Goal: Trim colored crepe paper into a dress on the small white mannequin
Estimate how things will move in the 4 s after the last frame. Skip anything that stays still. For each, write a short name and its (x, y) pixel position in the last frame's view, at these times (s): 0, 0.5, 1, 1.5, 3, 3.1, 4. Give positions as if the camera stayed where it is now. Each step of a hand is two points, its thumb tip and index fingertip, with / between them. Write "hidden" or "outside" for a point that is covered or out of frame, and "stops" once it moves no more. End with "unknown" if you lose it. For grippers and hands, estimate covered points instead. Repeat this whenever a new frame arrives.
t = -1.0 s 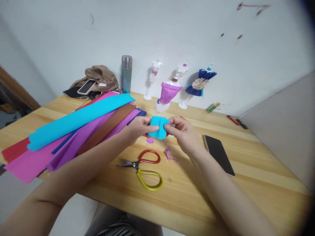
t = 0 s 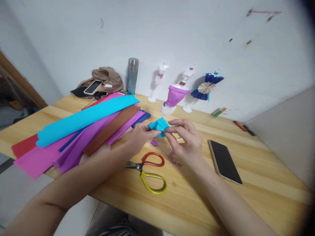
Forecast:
small turquoise crepe paper piece: (159, 127) (160, 128) (167, 131) (163, 128) (159, 128) (160, 129) (159, 134)
left hand: (167, 132)/(161, 133) (168, 132)/(159, 136) (165, 128)/(162, 135) (164, 128)/(161, 129) (158, 125)/(152, 130) (159, 126)/(154, 131) (159, 123)/(155, 131)

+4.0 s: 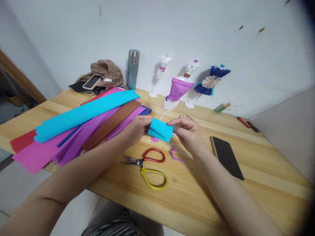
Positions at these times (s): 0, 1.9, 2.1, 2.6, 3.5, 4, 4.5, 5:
left hand: (161, 118)/(155, 127) (158, 126)/(159, 131) (163, 122)/(161, 131) (165, 138)/(163, 137) (163, 128)/(164, 135) (165, 134)/(161, 139) (159, 131)/(156, 132) (163, 131)/(158, 133)

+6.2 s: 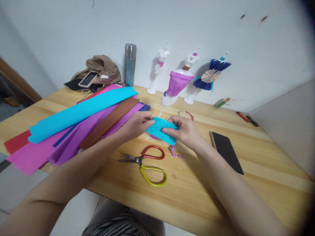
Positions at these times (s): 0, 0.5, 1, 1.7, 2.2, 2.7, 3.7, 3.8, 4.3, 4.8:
small turquoise crepe paper piece: (162, 130) (163, 130) (164, 128) (162, 137) (161, 122) (157, 118) (161, 117) (162, 117) (164, 112) (167, 111)
left hand: (153, 122)/(149, 125) (158, 128)/(152, 128) (152, 126)/(150, 127) (158, 132)/(158, 125) (157, 119)/(151, 123) (156, 113)/(152, 116) (156, 116)/(154, 121) (158, 117)/(155, 121) (166, 119)/(160, 119) (167, 117)/(163, 120)

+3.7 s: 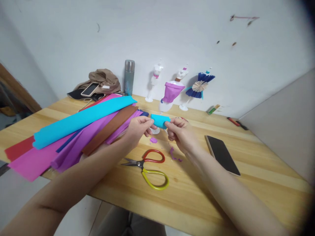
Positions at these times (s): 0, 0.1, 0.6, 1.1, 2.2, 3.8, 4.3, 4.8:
small turquoise crepe paper piece: (160, 121) (160, 121) (162, 117) (165, 116) (162, 122) (163, 123) (159, 125) (160, 128)
left hand: (156, 121)/(154, 125) (158, 121)/(154, 125) (165, 123)/(159, 123) (165, 121)/(162, 124) (164, 124)/(160, 126) (167, 128)/(157, 122) (163, 129)/(159, 129) (159, 128)/(157, 129)
right hand: (161, 122)/(168, 127) (161, 122)/(167, 127) (162, 121)/(166, 128) (166, 119)/(170, 126) (164, 121)/(167, 124) (163, 122)/(167, 126) (159, 124)/(163, 127) (159, 126)/(163, 129)

